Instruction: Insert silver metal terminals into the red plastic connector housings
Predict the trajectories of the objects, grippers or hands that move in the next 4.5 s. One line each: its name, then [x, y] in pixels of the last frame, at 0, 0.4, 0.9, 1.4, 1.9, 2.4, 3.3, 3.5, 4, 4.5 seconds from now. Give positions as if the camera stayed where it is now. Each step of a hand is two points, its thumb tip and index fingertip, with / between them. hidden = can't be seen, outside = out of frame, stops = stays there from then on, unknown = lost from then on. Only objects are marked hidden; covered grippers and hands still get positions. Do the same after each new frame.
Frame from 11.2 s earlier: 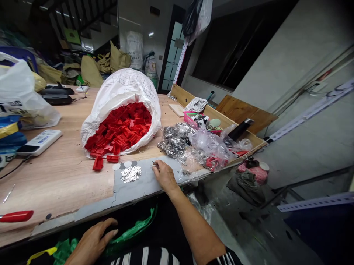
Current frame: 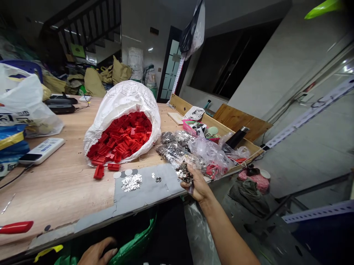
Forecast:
handful of metal terminals: [185, 174] [157, 175] [160, 176] [159, 176] [158, 176] [158, 177] [155, 177] stops
right hand: [186, 164]/[185, 167] [156, 172]/[155, 170] [163, 169]/[158, 168] [165, 170]/[161, 169] [165, 173]/[159, 176] [168, 175]/[164, 174] [170, 168]/[167, 168] [168, 169]/[164, 167] [161, 174]/[159, 173] [160, 180]/[157, 177]

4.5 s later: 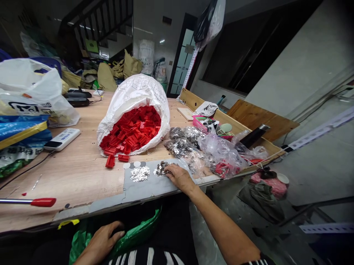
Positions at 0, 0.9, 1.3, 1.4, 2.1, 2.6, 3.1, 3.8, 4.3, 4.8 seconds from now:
red plastic connector housing: [111, 161] [111, 161] [108, 165] [113, 167] [126, 206] stops
small metal terminal: hidden hidden hidden hidden hidden hidden hidden [158, 177] [157, 180] [136, 201]
left hand: [122, 230]/[125, 230] [117, 165]/[114, 155] [112, 166]/[112, 163] [115, 169]/[115, 167] [130, 205]/[127, 206] [129, 207]/[124, 199] [129, 208]/[124, 200] [127, 209]/[122, 200] [125, 210]/[123, 197] [123, 212]/[126, 199]
right hand: [168, 174]/[164, 171] [168, 172]/[166, 173] [167, 172]/[164, 171] [164, 172]/[160, 169] [164, 171]/[163, 172] [163, 173]/[159, 173] [164, 173]/[161, 172] [163, 181]/[159, 178] [158, 181]/[156, 181] [136, 204]/[134, 205]

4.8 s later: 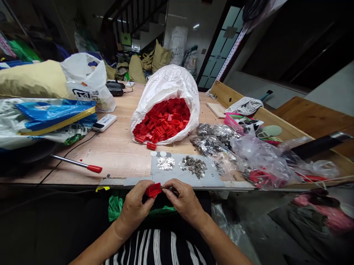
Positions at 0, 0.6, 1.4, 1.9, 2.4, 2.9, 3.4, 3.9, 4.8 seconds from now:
red plastic connector housing: [154, 190] [152, 189] [156, 199] [156, 197] [157, 199] [157, 193] [152, 186] [148, 184] [152, 182]
left hand: [152, 194]/[156, 184] [150, 187]/[156, 175] [155, 192]/[161, 191] [155, 192]/[162, 183] [157, 192]/[162, 182] [159, 197]/[162, 186] [155, 189]/[154, 179] [152, 187]/[151, 176] [154, 185]/[153, 177]
right hand: [165, 190]/[162, 190] [167, 185]/[163, 185] [165, 192]/[160, 194] [166, 187]/[164, 188] [161, 194]/[164, 190] [161, 189]/[166, 189] [174, 171]/[171, 169] [164, 169]/[164, 168] [163, 177]/[162, 176]

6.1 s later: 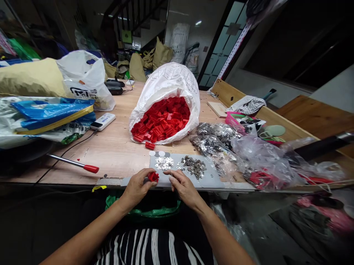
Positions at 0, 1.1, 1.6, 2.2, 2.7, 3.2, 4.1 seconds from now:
red plastic connector housing: [153, 177] [155, 177] [156, 177] [156, 178] [156, 177] [156, 182] [157, 190]
small silver metal contact: [166, 174] [161, 181] [160, 181] [160, 184] [159, 182] hidden hidden
left hand: [155, 181]/[156, 172] [158, 182]/[161, 170] [157, 182]/[161, 173] [157, 184]/[160, 175] [157, 183]/[162, 174] [157, 179]/[156, 178] [154, 183]/[157, 184]
right hand: [170, 177]/[164, 175] [165, 183]/[162, 182] [164, 183]/[161, 183] [164, 185]/[161, 184] [163, 184]/[159, 183] [173, 187]/[167, 178] [160, 192]/[160, 188]

